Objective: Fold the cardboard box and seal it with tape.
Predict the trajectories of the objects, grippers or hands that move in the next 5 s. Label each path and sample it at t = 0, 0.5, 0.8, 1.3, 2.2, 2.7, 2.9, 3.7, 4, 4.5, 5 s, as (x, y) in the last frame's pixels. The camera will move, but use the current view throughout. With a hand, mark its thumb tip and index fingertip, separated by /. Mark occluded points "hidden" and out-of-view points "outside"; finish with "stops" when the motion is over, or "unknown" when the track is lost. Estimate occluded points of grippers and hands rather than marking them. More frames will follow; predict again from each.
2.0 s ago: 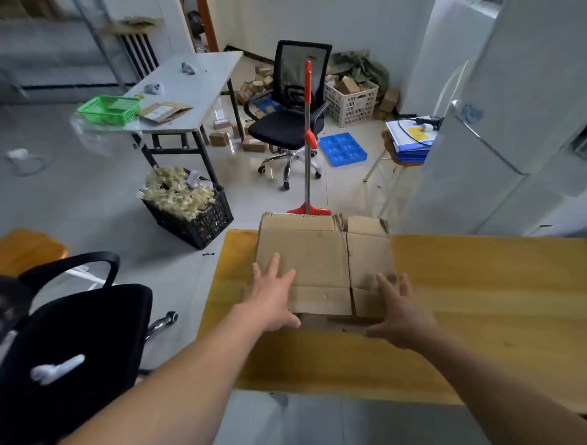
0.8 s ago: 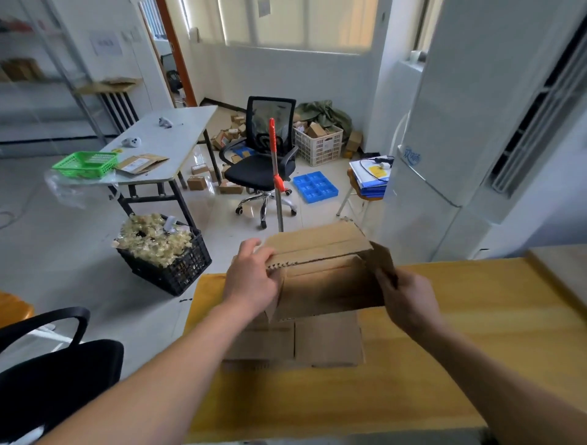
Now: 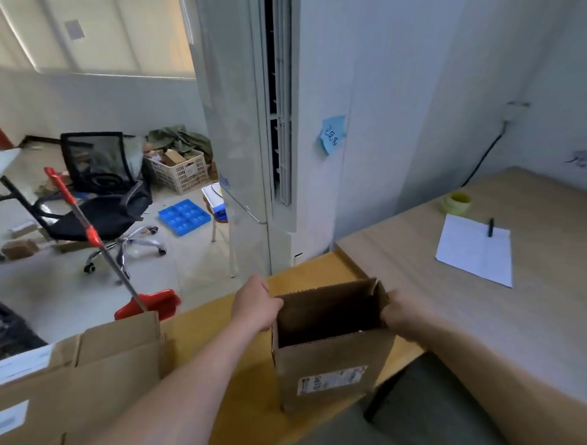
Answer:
brown cardboard box: (330, 347) (312, 328) (295, 342) (292, 361) (554, 347) outside outside outside outside outside outside
left hand: (279, 296)/(270, 290) (287, 283)/(284, 285) (281, 308)/(281, 301) (276, 313)/(271, 311) (514, 291)/(508, 284) outside outside outside outside outside outside
right hand: (387, 309)/(382, 311) (339, 303)/(346, 309) (334, 342)/(337, 342) (324, 355)/(341, 326) outside outside outside outside outside outside outside

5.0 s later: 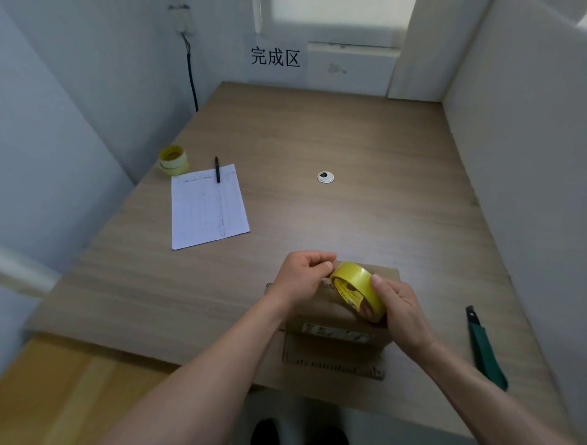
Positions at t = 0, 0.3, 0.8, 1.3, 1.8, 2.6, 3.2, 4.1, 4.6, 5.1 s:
brown cardboard box: (338, 321) (338, 321) (338, 321) (338, 321) (338, 321) (337, 316) (350, 304) (347, 286) (350, 258) (351, 260)
yellow tape roll: (358, 292) (359, 293) (355, 291) (336, 278) (331, 279) (336, 278) (420, 303) (367, 364) (328, 317) (324, 343)
left hand: (327, 265)/(332, 255) (331, 266)/(335, 259) (323, 266)/(331, 263) (283, 268)/(294, 268) (275, 277)/(283, 277) (298, 267)/(303, 255) (302, 268)/(304, 254) (359, 275)/(366, 253) (337, 311)/(326, 288) (331, 319)/(331, 310)
right hand: (372, 274)/(359, 299) (372, 277)/(354, 287) (356, 290)/(352, 298) (349, 285)/(351, 277) (341, 281)/(342, 265) (343, 283)/(350, 284) (400, 288)/(420, 292) (362, 310)/(388, 268) (340, 278)/(363, 250) (341, 278)/(361, 249)

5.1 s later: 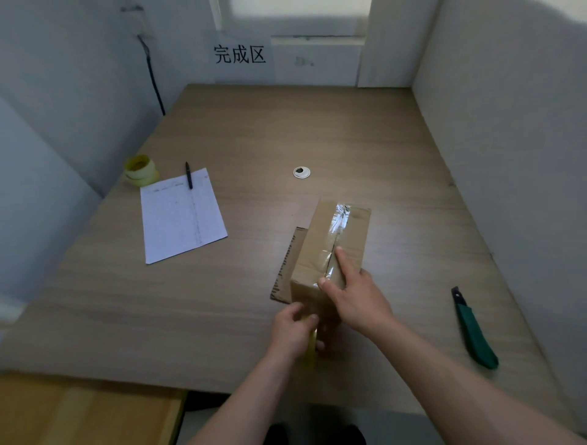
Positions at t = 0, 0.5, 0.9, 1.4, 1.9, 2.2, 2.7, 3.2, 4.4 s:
yellow tape roll: (312, 344) (321, 334) (322, 334) (321, 347) (314, 360) (315, 358) (355, 335) (380, 354) (361, 330)
green utility knife: (474, 331) (474, 331) (442, 294) (363, 323) (364, 316) (429, 332) (448, 349) stops
left hand: (316, 318)/(316, 309) (320, 303)/(326, 313) (323, 302)/(328, 311) (320, 304)/(325, 323) (318, 297)/(324, 322) (320, 320)/(326, 321) (357, 319)/(372, 312) (386, 324)/(390, 291) (339, 293)/(341, 307)
right hand: (321, 275)/(340, 243) (439, 294)/(462, 270) (443, 311)/(441, 297) (366, 329)/(359, 311) (368, 323)/(361, 309) (432, 344)/(432, 324) (357, 327)/(361, 299) (371, 315)/(369, 320) (343, 313)/(337, 302)

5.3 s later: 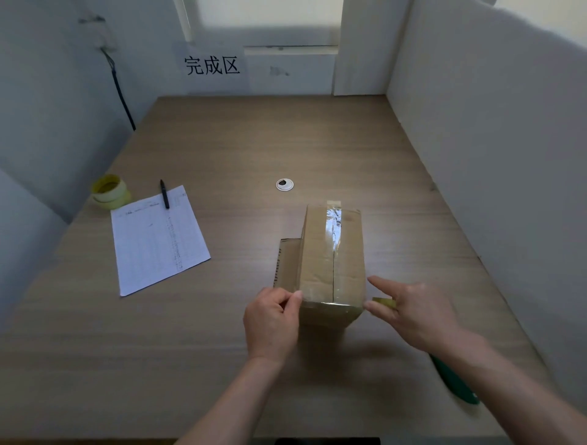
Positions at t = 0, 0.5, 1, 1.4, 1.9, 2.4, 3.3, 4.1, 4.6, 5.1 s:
brown cardboard box: (330, 264) (330, 259) (331, 260) (313, 261) (286, 310) (291, 320) stops
yellow tape roll: (385, 305) (366, 301) (368, 306) (378, 300) (359, 293) (358, 277) (370, 269) (371, 266) (371, 268) (354, 291)
green utility knife: (453, 380) (453, 380) (453, 380) (453, 380) (453, 380) (453, 380) (414, 335) (396, 337) (422, 351) (446, 364)
left hand: (297, 293)/(294, 313) (331, 298)/(329, 262) (326, 303)/(338, 272) (361, 315)/(357, 281) (356, 297)/(358, 271) (361, 293)/(366, 287) (362, 290)/(363, 281) (363, 283)/(362, 277) (361, 281)/(361, 274) (345, 284)/(346, 281)
right hand: (363, 299)/(367, 267) (351, 309)/(343, 270) (361, 308)/(344, 269) (371, 308)/(375, 285) (368, 295)/(359, 289) (356, 284)/(369, 268) (410, 356)/(405, 323) (407, 346)/(386, 330) (399, 302)/(409, 269) (352, 296)/(346, 285)

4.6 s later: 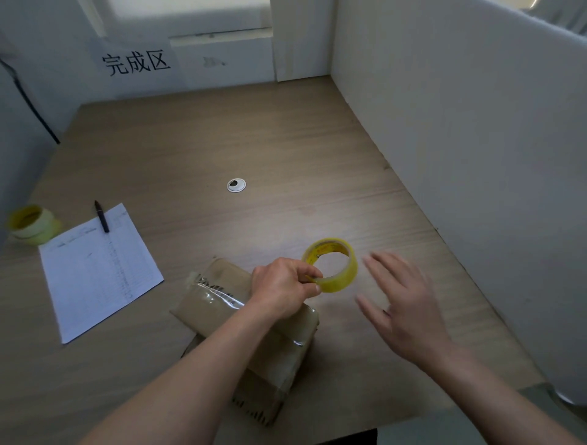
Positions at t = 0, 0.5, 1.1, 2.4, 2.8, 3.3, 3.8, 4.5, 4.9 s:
brown cardboard box: (255, 335) (255, 335) (248, 328) (254, 308) (261, 312) (274, 285) (263, 298) (274, 300) (279, 293)
yellow tape roll: (329, 265) (315, 293) (343, 306) (325, 268) (309, 251) (338, 300) (343, 358) (330, 309) (327, 312)
green utility knife: (393, 341) (418, 347) stops
left hand: (321, 281)/(320, 273) (305, 287)/(305, 283) (317, 299)/(301, 297) (226, 297)/(179, 287) (235, 308)/(199, 348) (268, 284)/(249, 291) (323, 327)/(317, 347) (244, 333)/(224, 364) (251, 329)/(236, 360)
right hand: (360, 296)/(366, 260) (314, 299)/(306, 288) (314, 292)/(324, 292) (319, 267)/(327, 275) (302, 260)/(310, 262) (326, 287)/(337, 290) (325, 339)/(328, 333) (309, 311)/(309, 276) (309, 316)/(301, 281)

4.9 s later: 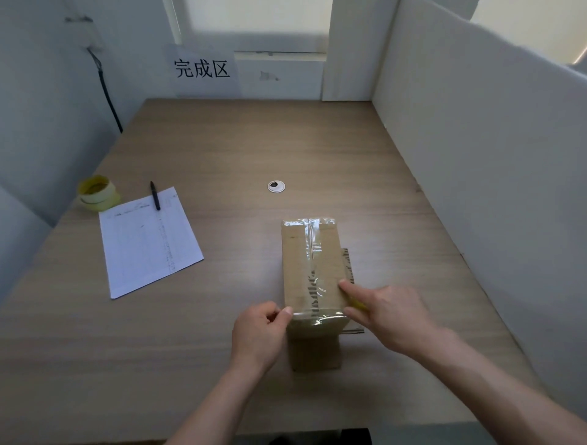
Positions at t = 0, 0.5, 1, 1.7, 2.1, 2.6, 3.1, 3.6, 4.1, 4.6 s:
brown cardboard box: (314, 283) (318, 277) (302, 279) (303, 279) (301, 290) stops
yellow tape roll: (359, 304) (361, 308) (354, 299) (366, 288) (366, 275) (372, 279) (372, 272) (373, 272) (371, 270) (368, 277)
green utility knife: (436, 357) (436, 357) (436, 357) (436, 357) (436, 357) (426, 346) (420, 334) (415, 331) (432, 339) (457, 307)
left hand: (287, 308)/(270, 333) (323, 312)/(321, 281) (343, 310)/(316, 282) (359, 288)/(366, 257) (364, 296)/(360, 282) (362, 291)/(359, 278) (364, 289)/(355, 279) (366, 288)/(356, 279) (365, 287)/(357, 274) (366, 287)/(358, 274)
right hand: (342, 304)/(337, 273) (344, 325)/(344, 284) (341, 310)/(328, 272) (362, 291)/(372, 287) (362, 285)/(368, 280) (437, 372)/(436, 346) (423, 347)/(415, 332) (413, 345)/(406, 329) (430, 348)/(428, 333) (367, 287)/(364, 250)

